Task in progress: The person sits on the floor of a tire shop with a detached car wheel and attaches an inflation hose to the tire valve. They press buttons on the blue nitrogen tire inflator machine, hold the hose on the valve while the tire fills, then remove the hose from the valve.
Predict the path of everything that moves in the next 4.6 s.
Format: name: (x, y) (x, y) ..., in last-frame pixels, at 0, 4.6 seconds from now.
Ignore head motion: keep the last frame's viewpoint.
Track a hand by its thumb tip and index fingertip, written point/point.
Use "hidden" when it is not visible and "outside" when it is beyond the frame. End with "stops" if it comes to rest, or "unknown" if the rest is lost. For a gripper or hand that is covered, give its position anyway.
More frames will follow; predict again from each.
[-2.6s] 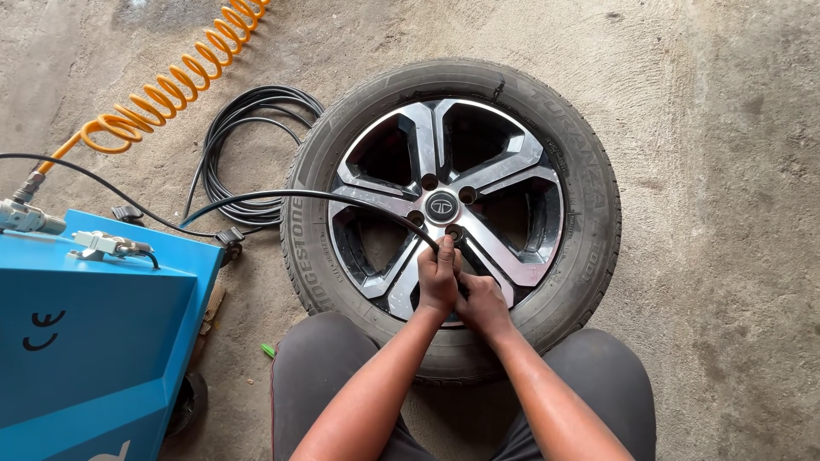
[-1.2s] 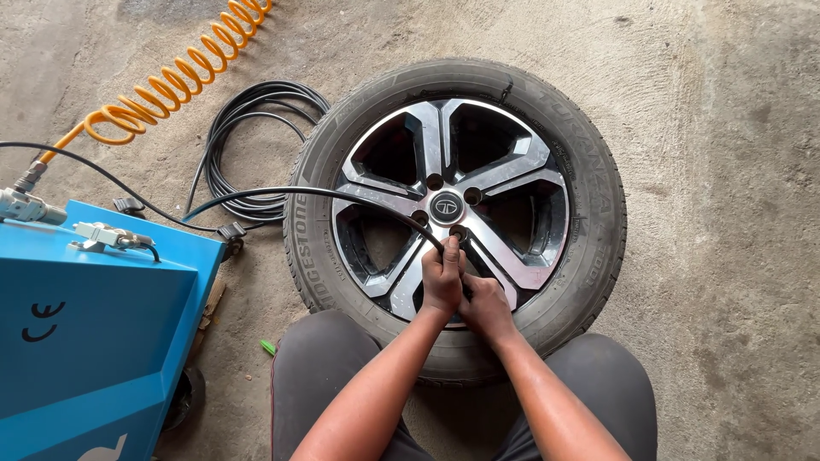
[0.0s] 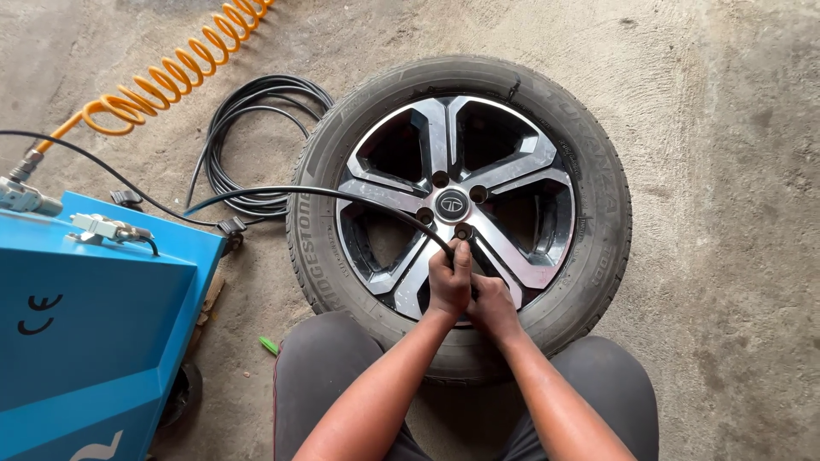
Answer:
black inflation hose with metal chuck: (355, 197) (360, 99)
left hand: (465, 243)/(465, 267) (422, 219)/(398, 216)
right hand: (458, 288)/(458, 282) (626, 415)/(574, 369)

